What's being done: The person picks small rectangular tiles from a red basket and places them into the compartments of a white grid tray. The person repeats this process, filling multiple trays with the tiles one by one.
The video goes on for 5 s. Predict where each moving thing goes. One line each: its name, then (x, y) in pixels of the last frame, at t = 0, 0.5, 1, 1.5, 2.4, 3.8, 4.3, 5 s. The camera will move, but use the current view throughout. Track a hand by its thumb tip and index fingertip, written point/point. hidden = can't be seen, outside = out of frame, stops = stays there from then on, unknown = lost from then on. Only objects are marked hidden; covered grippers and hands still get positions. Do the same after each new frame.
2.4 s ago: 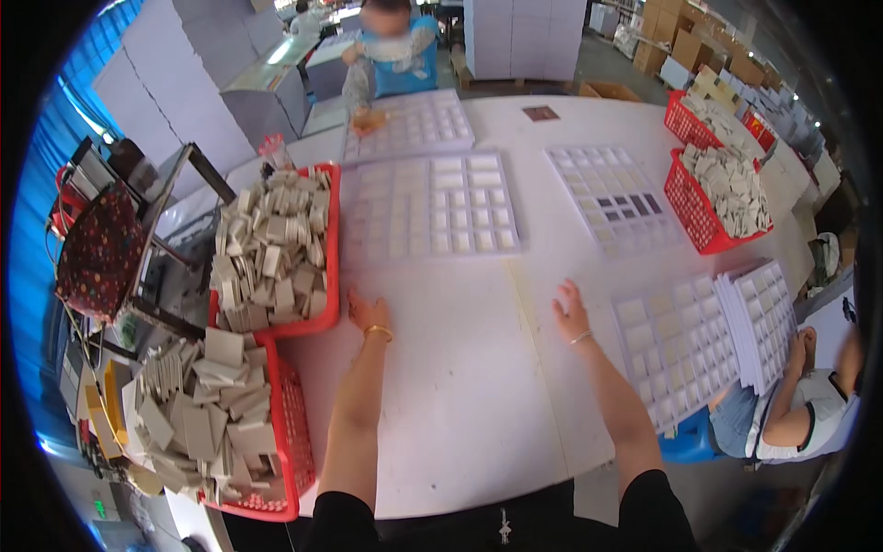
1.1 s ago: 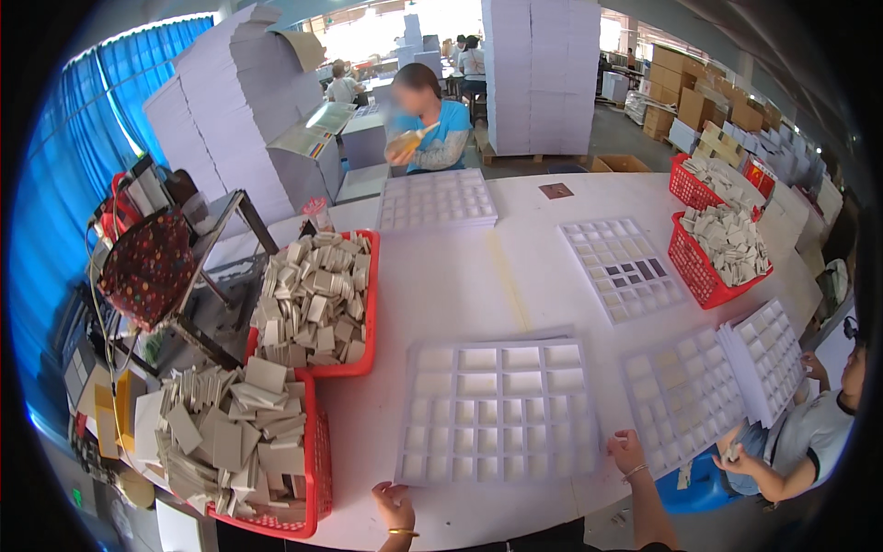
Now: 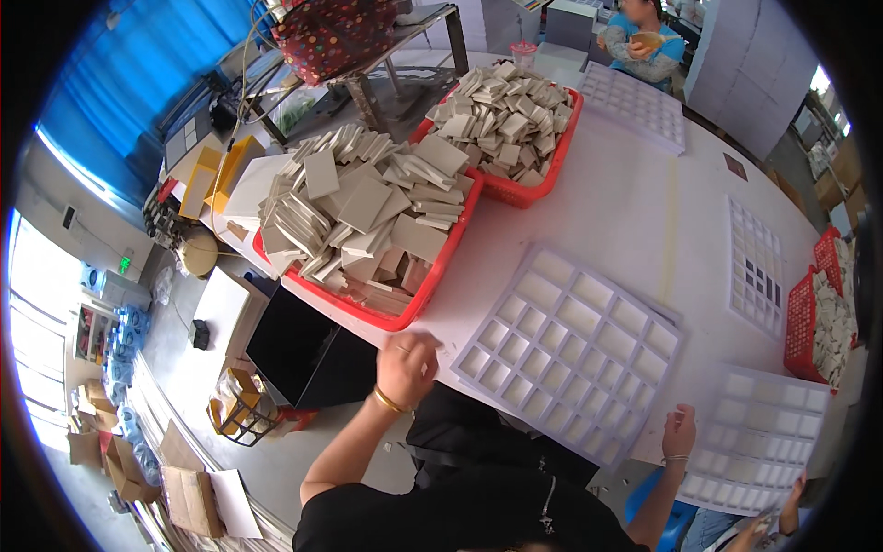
large beige tile: hidden hidden (489, 340) (562, 389) (577, 318) (575, 327) stops
large beige tile: hidden hidden (503, 335) (605, 393) (626, 296) (585, 295) (584, 295) (592, 299)
left hand: (428, 355)/(436, 348) (365, 256)/(363, 247) (471, 336)/(468, 310) (551, 389)/(551, 370) (552, 303)/(560, 301) (530, 170)/(534, 153) (514, 161)/(514, 158) (566, 234)/(575, 213)
right hand: (672, 416)/(677, 409) (662, 410)/(666, 404) (586, 382)/(593, 361) (591, 386)/(593, 383) (628, 311)/(631, 304) (587, 320)/(583, 311) (581, 323)/(580, 316) (596, 302)/(594, 297)

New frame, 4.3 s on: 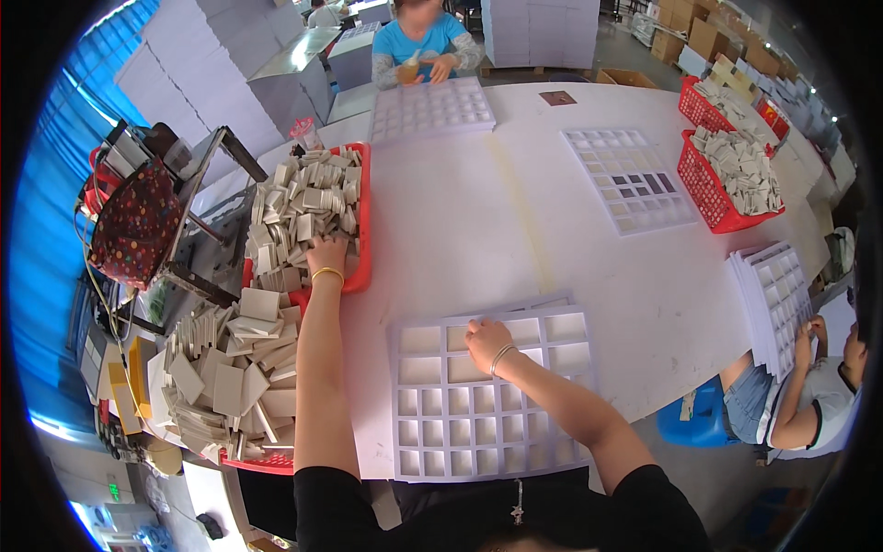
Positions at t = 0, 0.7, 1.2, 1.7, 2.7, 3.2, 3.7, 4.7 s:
small beige tile: hidden (406, 276) (462, 355) (462, 400) stops
small beige tile: hidden (410, 286) (450, 388) (419, 400) (491, 399) stops
small beige tile: hidden (413, 301) (447, 399) (423, 420) (444, 422) (457, 417) (495, 422) (489, 432)
small beige tile: hidden (413, 311) (442, 407) (422, 426) (443, 427) (454, 424) (460, 434) (465, 435)
left hand: (336, 249)/(335, 245) (403, 302)/(402, 275) (439, 399)/(439, 373) (412, 412)/(408, 399) (433, 417)/(436, 416) (456, 431)/(449, 419) (457, 434)/(452, 424) (458, 430)/(463, 423)
right hand: (481, 352)/(477, 346) (480, 329)/(477, 323) (468, 364)/(472, 354) (465, 394)/(465, 390) (495, 396)/(496, 389) (479, 403)/(484, 392) (496, 423)/(495, 412) (494, 434)/(490, 423)

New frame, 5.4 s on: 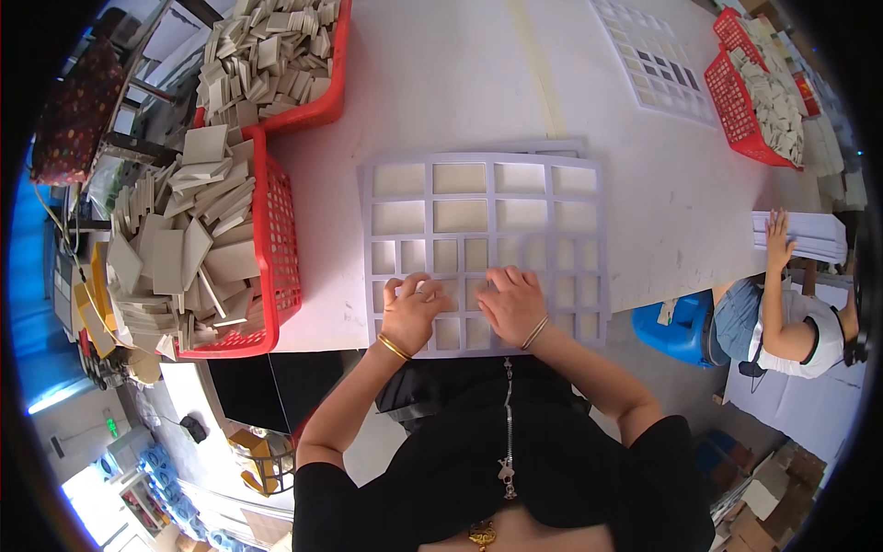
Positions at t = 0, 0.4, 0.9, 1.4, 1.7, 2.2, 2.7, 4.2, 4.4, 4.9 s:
white grid tray: (486, 253) (487, 251) (490, 243) (684, 223) (667, 227) (666, 226) (673, 221) (691, 239) stops
large beige tile: (461, 215) (461, 215) (463, 209) (681, 187) hidden hidden hidden (687, 209) stops
large beige tile: (459, 178) (459, 178) (462, 163) (680, 154) hidden hidden hidden (686, 183) stops
small beige tile: (446, 255) (446, 255) (448, 254) (671, 220) hidden hidden hidden hidden hidden hidden
small beige tile: (476, 254) (476, 254) (481, 252) (690, 224) hidden hidden hidden hidden hidden hidden
small beige tile: (475, 294) (475, 292) (481, 294) (686, 260) hidden hidden hidden hidden hidden hidden
small beige tile: (447, 294) (445, 294) (449, 298) (667, 258) hidden hidden hidden hidden hidden hidden
large beige tile: hidden hidden hidden hidden hidden hidden (188, 240) (455, 212) stops
large beige tile: hidden hidden hidden hidden hidden hidden (203, 234) (506, 149) (484, 151) (453, 172)
left hand: (425, 307)/(443, 296) (367, 295)/(360, 278) (369, 308)/(354, 289) (598, 271)/(594, 229) (535, 290)/(530, 252) (232, 306)/(194, 304) (237, 232)/(234, 208) (442, 201)/(436, 196) (438, 200)/(434, 195) (429, 216)/(433, 208)
right hand: (487, 308)/(483, 291) (594, 274)/(611, 254) (611, 264)/(618, 252) (751, 240)/(769, 246) (670, 218)/(694, 201) (626, 222)/(645, 196) (617, 217)/(638, 190) (525, 149)/(527, 138) (504, 152)/(505, 140) (470, 163)/(471, 156)

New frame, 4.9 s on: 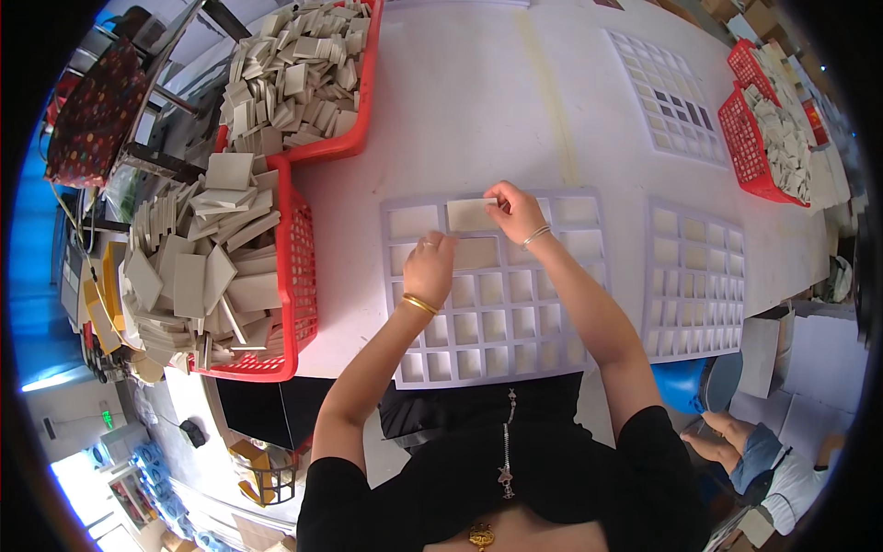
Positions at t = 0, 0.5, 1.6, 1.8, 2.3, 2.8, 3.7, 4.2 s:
small beige tile: hidden hidden hidden (328, 109) (406, 194) (449, 283) (496, 286) (491, 290)
small beige tile: hidden hidden hidden (328, 110) (406, 198) (443, 284) (453, 292) (463, 291)
small beige tile: hidden hidden hidden hidden (411, 205) (443, 289) hidden hidden
small beige tile: hidden hidden hidden hidden (410, 211) (443, 292) hidden hidden
left hand: (446, 256)/(451, 249) (457, 276)/(467, 271) (341, 128)/(333, 108) (339, 110)/(315, 100) (395, 181)/(406, 172) (432, 260)/(443, 253) (448, 282)/(446, 274) (459, 282)/(460, 275)
right hand: (488, 205)/(490, 198) (480, 217)/(479, 213) (472, 245)/(462, 227) (473, 245)/(463, 227) (470, 230)/(465, 215) (465, 278)/(458, 264) (505, 276)/(503, 271) (496, 280)/(490, 279)

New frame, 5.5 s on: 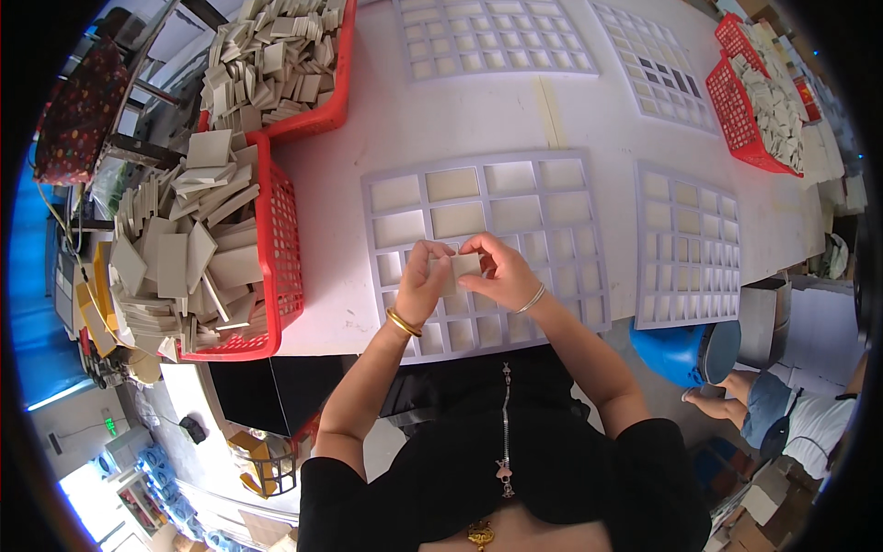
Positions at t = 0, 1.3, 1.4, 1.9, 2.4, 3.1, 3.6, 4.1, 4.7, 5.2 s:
white grid tray: (484, 253) (484, 253) (484, 253) (484, 253) (481, 254) (571, 234) (679, 244) (703, 246) stops
white grid tray: (494, 32) (494, 32) (494, 32) (494, 32) (494, 32) (494, 32) (494, 32) (494, 32) (495, 33) (503, 112)
large beige tile: (458, 218) (458, 218) (458, 218) (458, 218) (458, 218) (562, 187) (677, 214) (692, 222) hidden hidden
large beige tile: (453, 184) (453, 184) (453, 184) (453, 184) (453, 184) (558, 148) (675, 185) (689, 194) hidden hidden
small beige tile: hidden (478, 256) (478, 256) (478, 256) (478, 256) (575, 228) (685, 244) hidden hidden hidden
small beige tile: hidden (448, 260) (448, 260) (448, 260) (448, 260) (546, 228) (670, 243) hidden hidden hidden
small beige tile: (466, 266) (486, 293) (485, 293) (482, 294) (483, 293) (575, 269) (687, 274) hidden hidden hidden
small beige tile: (446, 279) (455, 297) (455, 296) (456, 299) (455, 298) (546, 269) (673, 273) hidden hidden hidden
left hand: (447, 259)/(448, 256) (445, 292)/(444, 282) (442, 293)/(450, 282) (441, 315)/(451, 303) (362, 294)/(357, 284) (464, 280)/(457, 260) (581, 262)/(587, 242) (396, 127)/(388, 112) (412, 119)/(394, 89) (399, 212)/(387, 183)
right hand: (461, 282)/(466, 252) (492, 290)/(489, 280) (491, 291)/(488, 279) (491, 295)/(490, 292) (570, 274)/(586, 245) (679, 257)/(682, 256) (733, 242)/(753, 245) (642, 252)/(645, 211) (579, 93)/(605, 83) (626, 179)/(627, 184)

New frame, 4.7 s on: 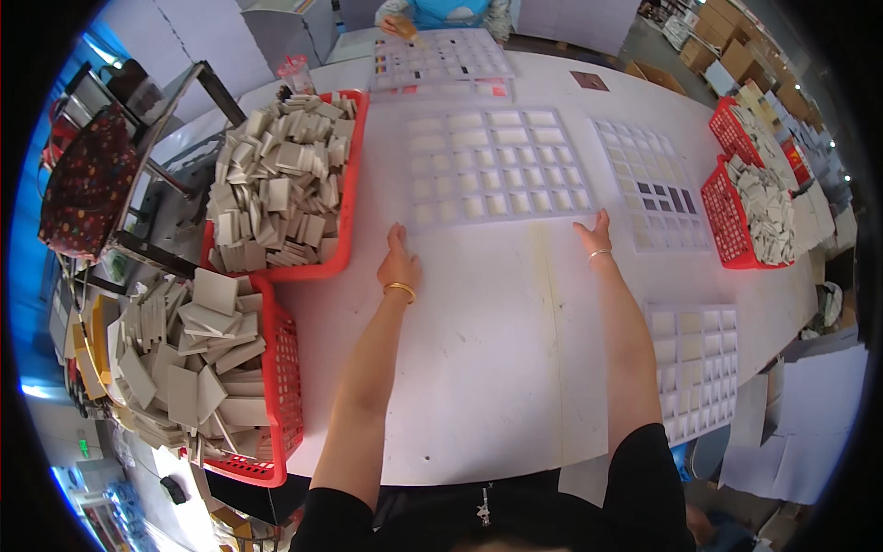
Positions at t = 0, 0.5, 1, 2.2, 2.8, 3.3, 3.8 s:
white grid tray: (497, 166) (500, 259) (473, 399) stops
large beige tile: hidden hidden hidden (212, 365) (187, 409) (453, 424) (455, 366)
large beige tile: hidden hidden hidden hidden (193, 419) (460, 431) (517, 340)
left hand: (411, 258)/(395, 225) (395, 356)/(385, 324) (381, 491)/(379, 480) (220, 393)/(198, 356) (205, 431)/(172, 397) (453, 451)/(439, 418) (445, 386)/(451, 358)
right hand: (575, 224)/(601, 209) (616, 315)/(617, 317) (607, 435)/(614, 428) (552, 426)/(555, 413) (479, 450)/(475, 432) (474, 416)/(451, 408) (534, 334)/(532, 327)

